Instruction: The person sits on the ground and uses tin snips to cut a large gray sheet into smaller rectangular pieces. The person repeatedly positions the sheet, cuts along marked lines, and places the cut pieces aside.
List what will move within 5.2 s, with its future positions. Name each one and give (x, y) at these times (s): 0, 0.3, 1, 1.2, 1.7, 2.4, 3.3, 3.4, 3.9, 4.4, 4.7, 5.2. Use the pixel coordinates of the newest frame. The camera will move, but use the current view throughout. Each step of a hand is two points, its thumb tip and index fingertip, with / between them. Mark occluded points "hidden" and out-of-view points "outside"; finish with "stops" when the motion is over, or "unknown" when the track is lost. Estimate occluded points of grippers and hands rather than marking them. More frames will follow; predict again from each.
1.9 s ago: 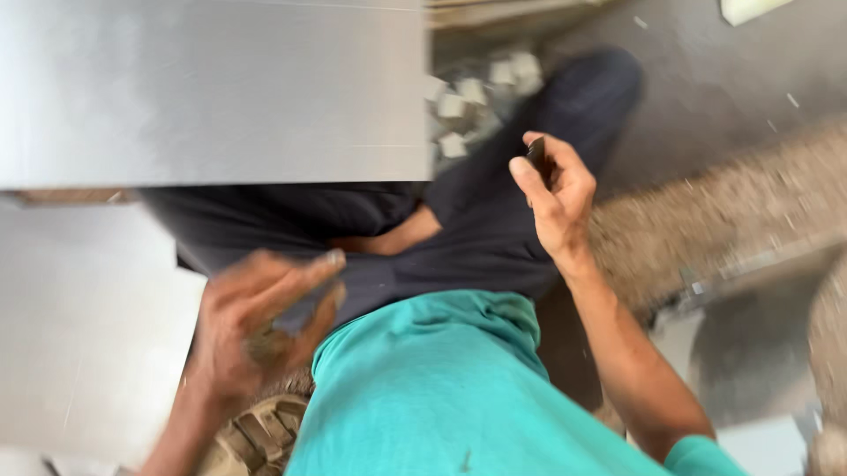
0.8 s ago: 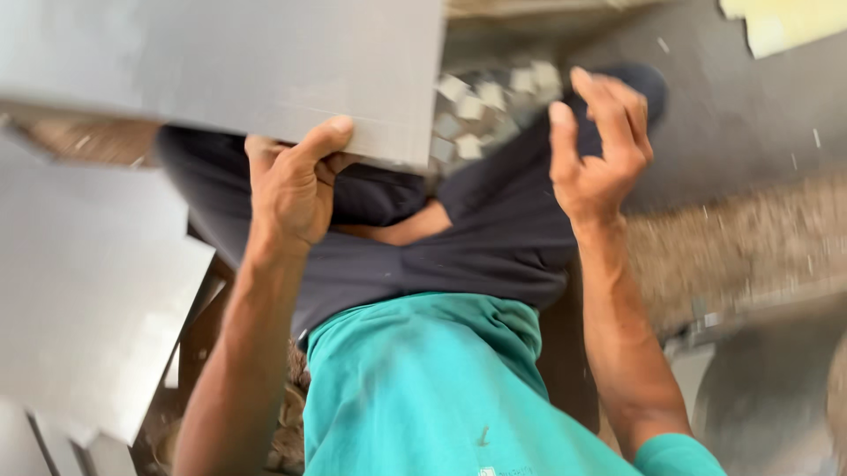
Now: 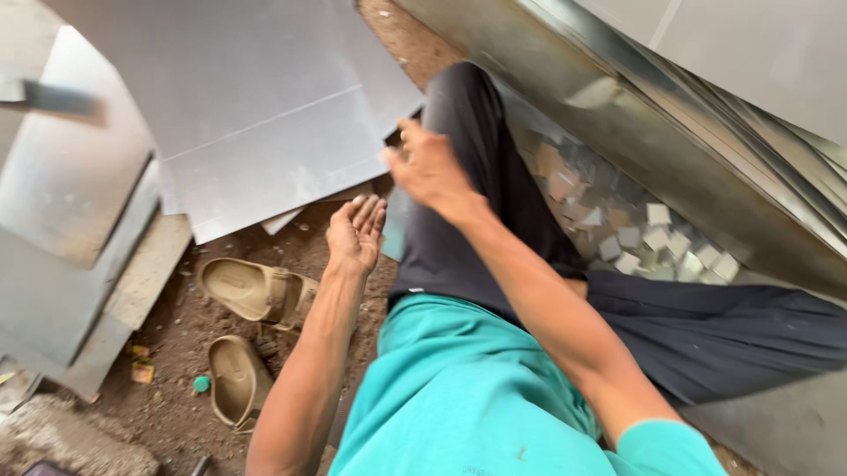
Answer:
gray metal sheet with a bright scribed line: (245, 99) (220, 84) (219, 61) (234, 72) (279, 90) (830, 103) (839, 126) (839, 126) hidden hidden hidden hidden
plain gray metal sheet: (393, 86) (393, 86) (393, 86) (393, 86) (393, 86) (393, 86) outside outside (724, 71) (820, 106) (734, 89) hidden
left hand: (355, 177)/(365, 172) (315, 156)/(338, 164) (355, 146)/(386, 157) (325, 159)/(347, 164) (339, 297)/(343, 283) (545, 31)/(535, 43) (199, 144)/(194, 140) (208, 169)/(202, 156) (521, 92)/(523, 3) (650, 109)/(644, 103) (596, 47)/(547, 48) (653, 260)/(668, 253)
right hand: (366, 136)/(385, 101) (345, 143)/(375, 110) (338, 103)/(398, 21) (326, 142)/(363, 106) (354, 136)/(343, 110) (724, 143)/(701, 155) (502, 109)/(435, 79) (593, 110)/(496, 45) (732, 239)/(723, 223) outside outside (565, 436)/(623, 437)

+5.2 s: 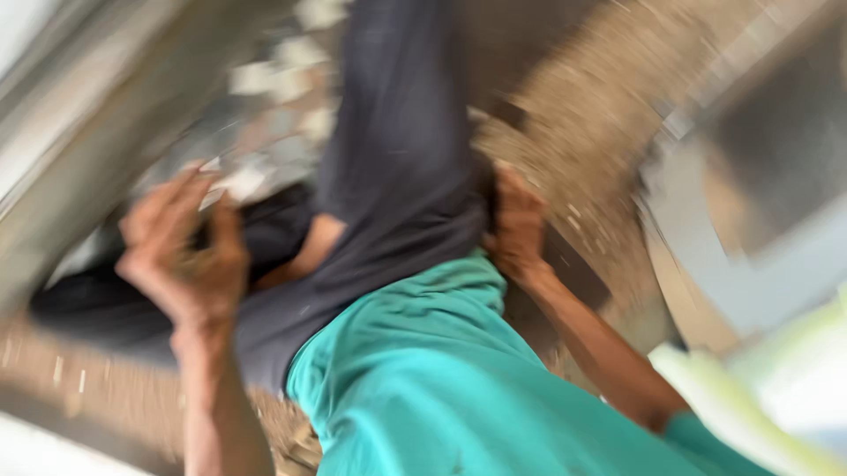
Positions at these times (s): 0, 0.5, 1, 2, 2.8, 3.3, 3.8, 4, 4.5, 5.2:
tin snips with teal handles: hidden hidden hidden hidden (589, 37) (380, 78) (362, 106) (353, 111) (300, 220) (234, 233)
left hand: (226, 195)/(213, 182) (338, 404)/(312, 407) (348, 402)/(348, 400) (69, 467)/(63, 435) unknown
right hand: (487, 226)/(500, 171) (227, 274)/(195, 268) (267, 238)/(249, 238) (397, 113)/(409, 91) (522, 133)/(521, 97) (400, 163)/(382, 129) (386, 188)/(362, 153) (390, 189)/(364, 177) (359, 264)/(324, 241) (279, 298)/(264, 267)

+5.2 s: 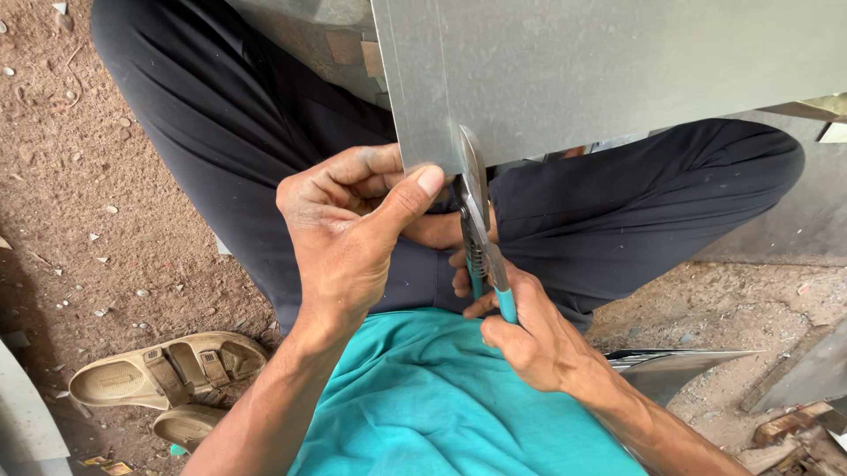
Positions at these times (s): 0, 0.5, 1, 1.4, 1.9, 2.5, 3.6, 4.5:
tin snips with teal handles: (479, 225) (480, 225) (601, 290) (584, 266) (585, 258) (585, 276) (502, 248) (598, 246)
plain gray metal sheet: (596, 66) (598, 55) (559, 124) (581, 113) (615, 123) (673, 164) (643, 145) (592, 110)
left hand: (428, 177)/(429, 157) (426, 93)/(412, 121) (599, 202)/(577, 208) (606, 211)/(596, 199) (626, 208)/(616, 196) (562, 199)/(541, 187) (469, 195)/(458, 189) (654, 174)/(642, 159)
right hand: (489, 329)/(457, 265) (489, 307)/(479, 299) (569, 362)/(556, 298) (547, 346)/(538, 287) (552, 323)/(546, 308) (570, 337)/(564, 331) (498, 337)/(483, 304) (553, 330)/(546, 274)

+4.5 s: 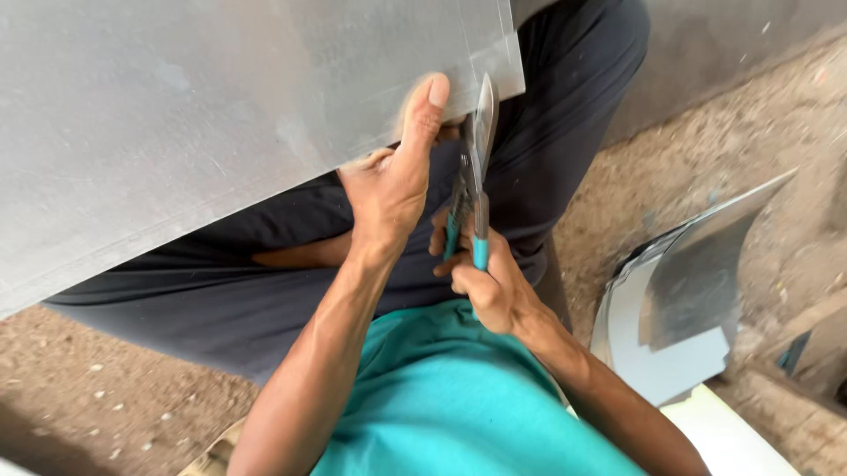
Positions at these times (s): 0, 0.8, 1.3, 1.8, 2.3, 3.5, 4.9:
tin snips with teal handles: (474, 178) (496, 177) (484, 189) (368, 235) (339, 232) (464, 204) (434, 223)
plain gray metal sheet: (218, 112) (204, 95) (181, 120) (260, 70) (258, 78) (234, 126) (341, 85)
left hand: (435, 97)/(431, 85) (438, 97)/(443, 98) outside (180, 238)/(182, 213) (203, 242)/(205, 231) (423, 152)/(415, 139) (196, 220)/(191, 206)
right hand: (469, 279)/(446, 229) (509, 237)/(508, 225) (486, 260)/(481, 259) (416, 319)/(369, 283) (387, 308)/(367, 289) (462, 297)/(440, 252) (469, 296)/(450, 282)

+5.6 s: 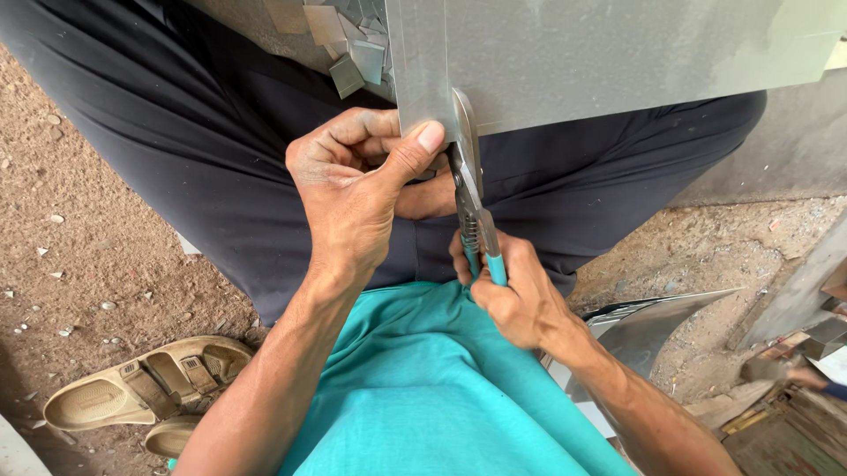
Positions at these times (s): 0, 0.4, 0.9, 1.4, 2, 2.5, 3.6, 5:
tin snips with teal handles: (472, 196) (478, 188) (558, 192) (561, 189) (581, 210) (513, 260) (536, 189) (453, 174)
plain gray metal sheet: (602, 56) (593, 64) (415, 26) (407, 30) outside (540, 27) (672, 222) (672, 222)
left hand: (424, 143)/(413, 138) outside/(417, 49) (603, 99)/(594, 89) (574, 118)/(567, 104) (640, 102)/(610, 89) (550, 239)/(543, 232) outside (354, 138)/(358, 121)
right hand: (478, 286)/(461, 260) (498, 277)/(481, 261) (515, 275)/(507, 226) (521, 274)/(510, 232) (552, 269)/(547, 259) (503, 259)/(494, 261) (508, 240)/(492, 230) (489, 261)/(470, 249)

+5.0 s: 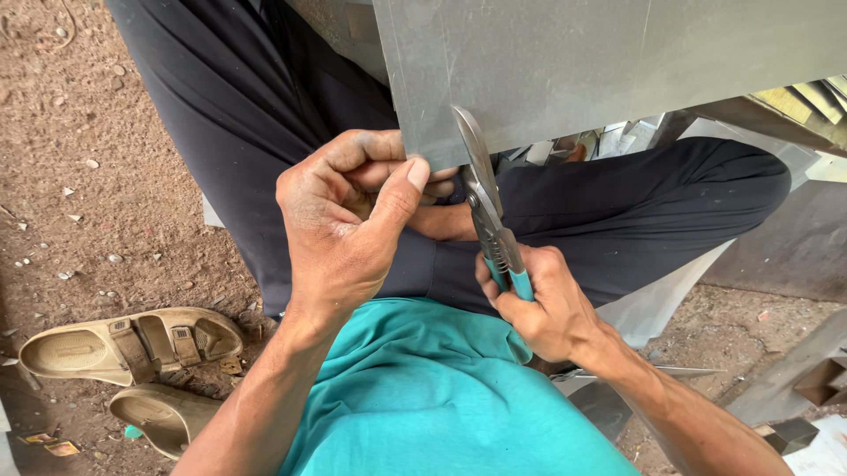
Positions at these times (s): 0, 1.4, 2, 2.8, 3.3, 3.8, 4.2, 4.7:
tin snips with teal handles: (488, 209) (589, 249) (555, 272) (496, 233) (495, 221) (592, 240) (598, 234) (621, 256)
gray metal sheet with a bright scribed line: (596, 63) (529, 118) (533, 103) (623, 129) (625, 134) (480, 71) (474, 78) (490, 64)
left hand: (420, 161)/(427, 146) (625, 203)/(617, 192) (390, 134)/(402, 122) (449, 169)/(447, 157) (498, 12)/(446, 84) (639, 174)/(628, 154) (612, 179)/(603, 165) (694, 185)/(666, 173)
right hand: (505, 298)/(489, 283) (555, 318)/(545, 305) (534, 337)/(522, 324) (487, 342)/(463, 276) (500, 309)/(489, 298) (538, 323)/(533, 267) (547, 315)/(542, 268) (593, 319)/(588, 303)

